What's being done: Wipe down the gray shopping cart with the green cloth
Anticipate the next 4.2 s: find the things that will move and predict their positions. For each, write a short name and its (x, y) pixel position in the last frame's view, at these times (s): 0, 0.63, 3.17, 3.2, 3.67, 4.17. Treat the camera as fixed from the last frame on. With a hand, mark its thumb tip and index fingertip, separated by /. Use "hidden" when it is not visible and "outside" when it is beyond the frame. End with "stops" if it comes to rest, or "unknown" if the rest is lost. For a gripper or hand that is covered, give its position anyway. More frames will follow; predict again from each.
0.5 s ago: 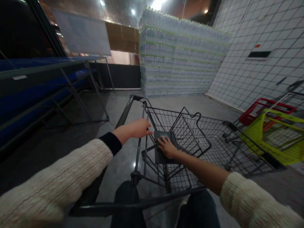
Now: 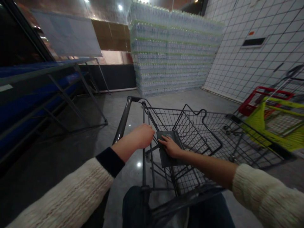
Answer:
gray shopping cart: (188, 152) (189, 152) (184, 158) stops
green cloth: (164, 139) (160, 136) (167, 148) (166, 147) (165, 156) hidden
right hand: (164, 145)/(158, 138) (162, 141)/(156, 135) (172, 160)/(163, 156) (171, 159)/(163, 155) (171, 162)/(161, 159) unknown

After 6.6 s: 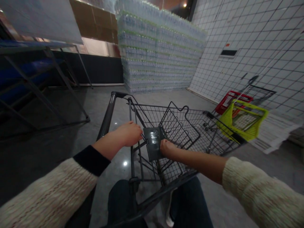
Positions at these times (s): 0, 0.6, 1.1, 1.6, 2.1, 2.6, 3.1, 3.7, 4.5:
green cloth: (162, 148) (163, 139) (169, 152) (157, 142) (152, 135) (154, 128) (152, 135) (163, 151) (158, 149)
right hand: (164, 148)/(164, 147) (168, 145)/(163, 142) (175, 161)/(173, 163) (160, 150)/(156, 146) (155, 140)/(150, 135) (154, 131)/(150, 127) (156, 140)/(151, 138) (169, 157)/(164, 160) (161, 152)/(154, 151)

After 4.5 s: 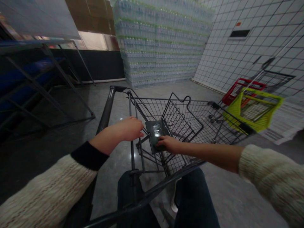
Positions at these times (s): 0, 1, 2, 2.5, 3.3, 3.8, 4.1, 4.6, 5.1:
green cloth: (160, 142) hidden (156, 127) (152, 122) (159, 127) (166, 137) (163, 111) (164, 123) (168, 130)

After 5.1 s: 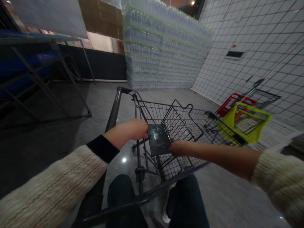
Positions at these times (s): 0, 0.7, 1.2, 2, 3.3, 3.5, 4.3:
green cloth: (168, 134) (174, 145) (188, 131) (165, 127) (158, 138) (154, 135) (167, 132)
right hand: (173, 148)/(171, 149) (174, 156)/(172, 156) (190, 140)/(190, 143) (164, 130)/(163, 130) (161, 148)/(155, 145) (158, 137)/(153, 136) (174, 136)/(164, 130)

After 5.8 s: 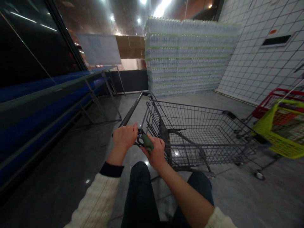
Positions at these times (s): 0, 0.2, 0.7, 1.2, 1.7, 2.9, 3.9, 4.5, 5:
gray shopping cart: (190, 134) (186, 133) (183, 132) (180, 132) (180, 129) (183, 130) (178, 130) stops
green cloth: (148, 142) (157, 134) (168, 137) (147, 139) (175, 138) (193, 138) (183, 138) (180, 138) (149, 132)
left hand: (136, 124)/(132, 132) (135, 119)/(132, 126) (130, 117)/(127, 123) (128, 116)/(126, 123) (129, 115)/(127, 121) (129, 113)/(127, 119) stops
right hand: (144, 147)/(146, 135) (158, 137)/(159, 125) (172, 142)/(166, 134) (141, 142)/(143, 132) (171, 138)/(173, 132) (193, 143)/(191, 134) (180, 140)/(182, 131) (181, 143)/(180, 133) (149, 138)/(147, 128)

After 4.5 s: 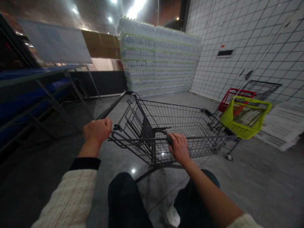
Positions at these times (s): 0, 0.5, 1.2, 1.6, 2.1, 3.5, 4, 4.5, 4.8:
green cloth: (170, 139) (135, 139) (127, 145) (134, 151) (136, 152) (166, 147) (170, 143) (178, 141) (146, 154)
left hand: (108, 119)/(105, 126) (111, 118)/(108, 125) (113, 119)/(111, 126) (113, 120)/(111, 126) (112, 120)/(110, 126) (113, 119)/(110, 125) stops
right hand: (171, 145)/(169, 134) (136, 146)/(132, 134) (132, 151)/(125, 148) (135, 155)/(128, 153) (138, 154)/(131, 151) (167, 151)/(161, 148) (173, 148)/(167, 145) (181, 147)/(175, 144) (151, 157)/(145, 156)

